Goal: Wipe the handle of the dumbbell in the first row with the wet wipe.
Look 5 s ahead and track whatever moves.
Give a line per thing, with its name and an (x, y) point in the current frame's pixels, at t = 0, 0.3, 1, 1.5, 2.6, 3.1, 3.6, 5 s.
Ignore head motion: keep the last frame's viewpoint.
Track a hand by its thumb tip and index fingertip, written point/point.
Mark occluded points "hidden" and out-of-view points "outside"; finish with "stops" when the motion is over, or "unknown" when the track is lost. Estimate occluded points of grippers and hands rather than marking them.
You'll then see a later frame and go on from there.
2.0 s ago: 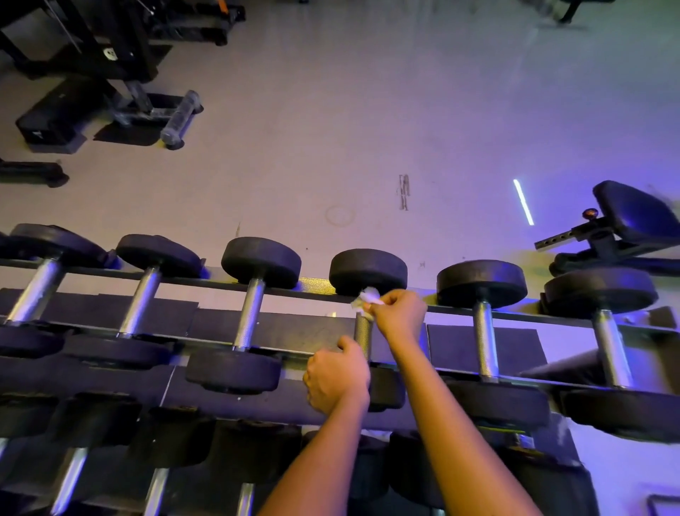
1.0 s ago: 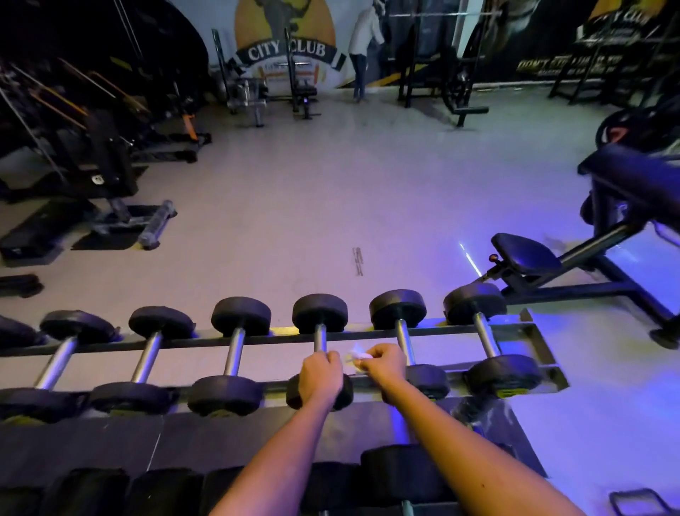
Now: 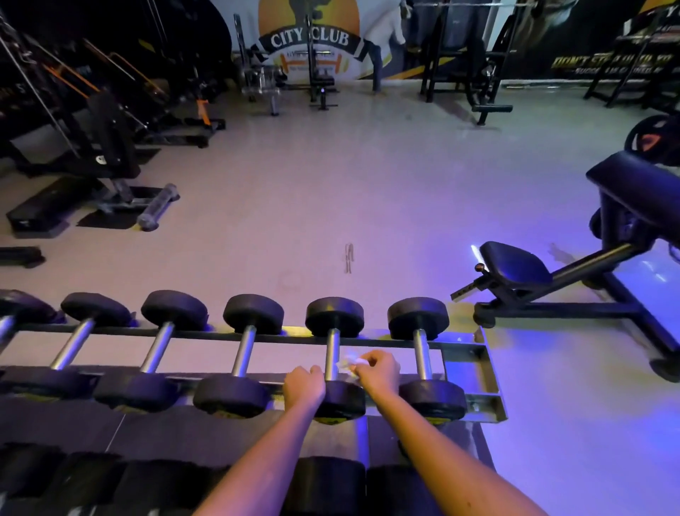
crumpled white wet wipe: (351, 366) (338, 360) (332, 345) (331, 340) (332, 351) (332, 336) (332, 361) (328, 356)
left hand: (313, 368)/(310, 380) (316, 361)/(309, 380) (318, 353)/(310, 379) (319, 351)/(315, 378) (318, 354)/(315, 378) (318, 352)/(312, 377) (318, 353)/(316, 378) (311, 348)/(314, 373)
right hand: (355, 367)/(355, 368) (346, 362)/(345, 367) (334, 347)/(334, 351) (335, 345)/(335, 350) (326, 351)/(336, 360) (337, 342)/(335, 341) (330, 365)/(334, 368) (327, 356)/(332, 362)

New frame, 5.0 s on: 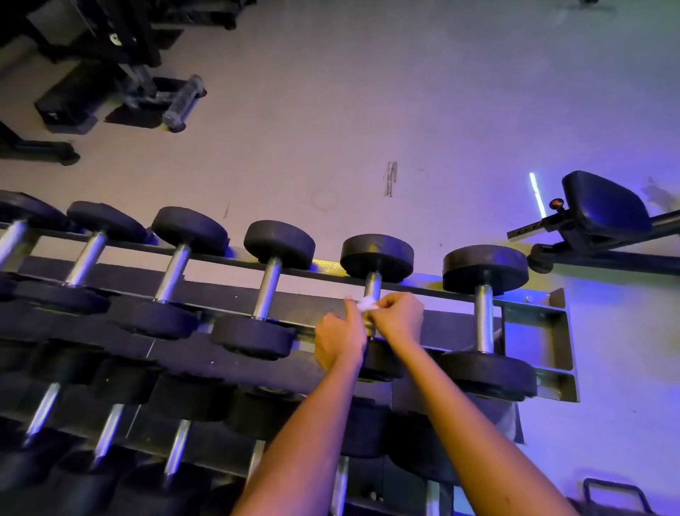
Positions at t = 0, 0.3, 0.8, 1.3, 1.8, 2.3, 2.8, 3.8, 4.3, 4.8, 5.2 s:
crumpled white wet wipe: (367, 306) (371, 279) (370, 281) (371, 296) (369, 321) (373, 275) (370, 292) (372, 317) (394, 320) (512, 331) (497, 326)
left hand: (346, 296)/(348, 323) (346, 296)/(347, 322) (346, 296)/(347, 321) (348, 297)/(351, 324) (350, 297)/(355, 324) (348, 297)/(349, 322) (350, 299)/(350, 324) (349, 300)/(348, 323) (382, 316)/(385, 320) (469, 334)/(463, 346) (460, 326)/(449, 347)
right hand: (365, 307)/(371, 314) (368, 279)/(375, 289) (373, 287)/(374, 292) (368, 296)/(377, 309) (364, 314)/(378, 333) (379, 278)/(379, 287) (362, 292)/(376, 301) (365, 324)/(376, 327) (386, 321)/(398, 333) (509, 330)/(519, 347) (496, 322)/(507, 344)

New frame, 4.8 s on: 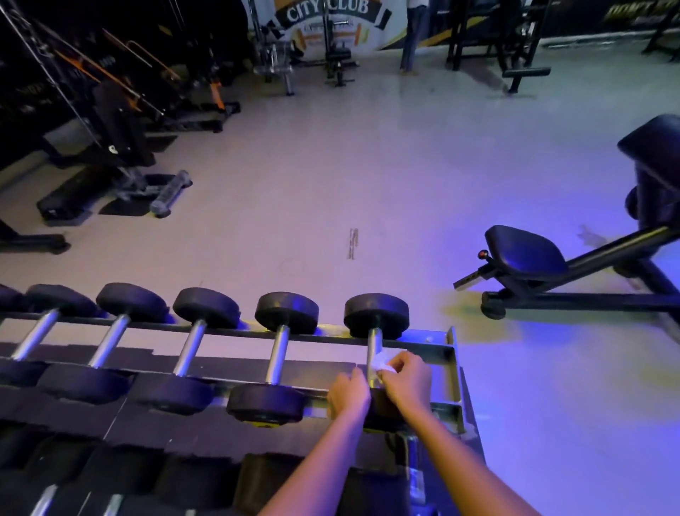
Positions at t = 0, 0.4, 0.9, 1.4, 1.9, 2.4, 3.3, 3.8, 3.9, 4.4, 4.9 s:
crumpled white wet wipe: (381, 364) (373, 361) (374, 345) (377, 373) (380, 334) (392, 346) (375, 378) (376, 345) (375, 367) (373, 332) (376, 335)
right hand: (380, 363)/(387, 377) (373, 357)/(381, 376) (377, 349)/(381, 350) (374, 386)/(382, 385) (374, 344)/(386, 344) (393, 353)/(397, 351) (382, 389)/(383, 386) (380, 355)/(380, 349) (380, 377)/(380, 372) (376, 324)/(379, 328) (380, 333)/(382, 335)

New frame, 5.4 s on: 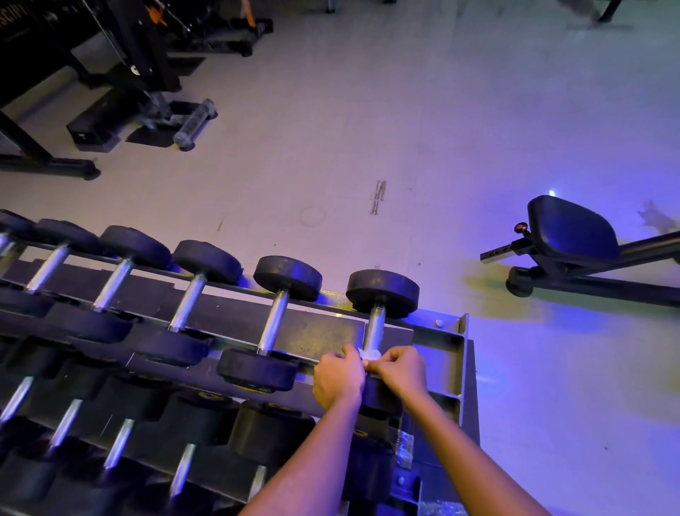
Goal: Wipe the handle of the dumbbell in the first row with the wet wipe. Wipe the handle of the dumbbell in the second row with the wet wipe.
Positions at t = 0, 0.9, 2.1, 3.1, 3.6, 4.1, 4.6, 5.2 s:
crumpled white wet wipe: (370, 356) (386, 327) (371, 355) (365, 359) (380, 386) (306, 498) outside outside
left hand: (345, 347)/(350, 360) (342, 346)/(344, 359) (343, 348)/(349, 360) (345, 346)/(350, 359) (332, 374)/(339, 383) (229, 486)/(239, 487) outside outside
right hand: (364, 364)/(379, 371) (385, 330)/(386, 327) (376, 368)/(373, 364) (366, 364)/(365, 365) (384, 404)/(382, 389) outside/(307, 497) outside outside

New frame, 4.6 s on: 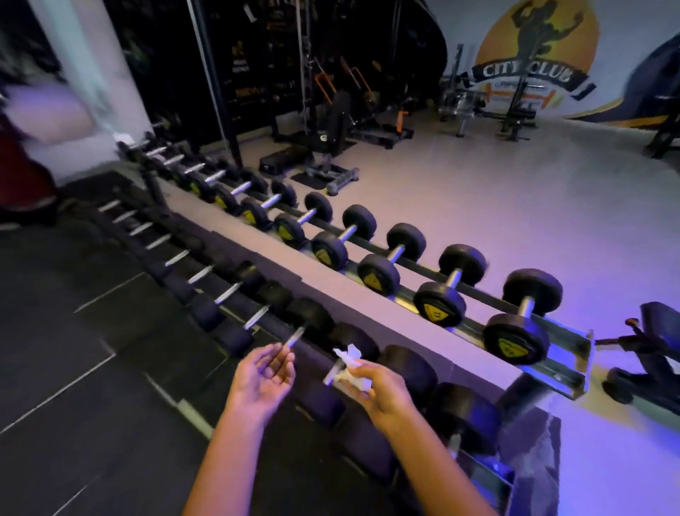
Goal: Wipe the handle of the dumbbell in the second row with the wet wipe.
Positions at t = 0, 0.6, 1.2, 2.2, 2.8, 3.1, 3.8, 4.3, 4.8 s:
crumpled white wet wipe: (351, 366) (120, 396) outside outside (9, 163) (20, 153) (59, 151) (50, 162) (54, 181)
left hand: (279, 351)/(286, 349) (14, 447)/(24, 440) outside outside outside outside (41, 140)/(41, 139) (42, 149)/(43, 149) (56, 173)/(58, 174)
right hand: (348, 375)/(346, 366) (114, 404)/(110, 399) outside outside (7, 163)/(10, 164) (18, 154)/(20, 154) (57, 152)/(59, 152) (46, 162)/(50, 163) (52, 181)/(55, 181)

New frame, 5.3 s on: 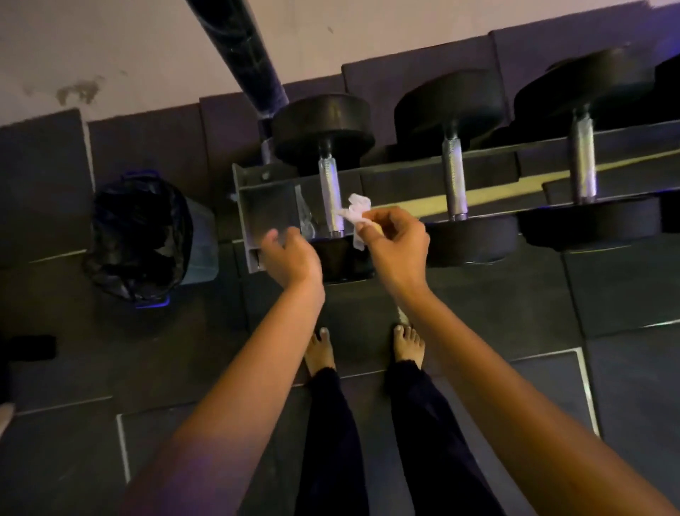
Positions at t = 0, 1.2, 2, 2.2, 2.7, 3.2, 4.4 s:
crumpled white wet wipe: (357, 216) (333, 218) (330, 205) (322, 168) (326, 186) (332, 214) (320, 181)
left hand: (290, 230)/(282, 230) (292, 215)/(308, 228) (296, 216)/(308, 230) (295, 214)/(313, 228) stops
right hand: (362, 223)/(365, 219) (336, 224)/(340, 218) (336, 211)/(337, 211) (332, 172)/(332, 172) (332, 189)/(334, 188) (332, 222)/(338, 217) (321, 185)/(327, 185)

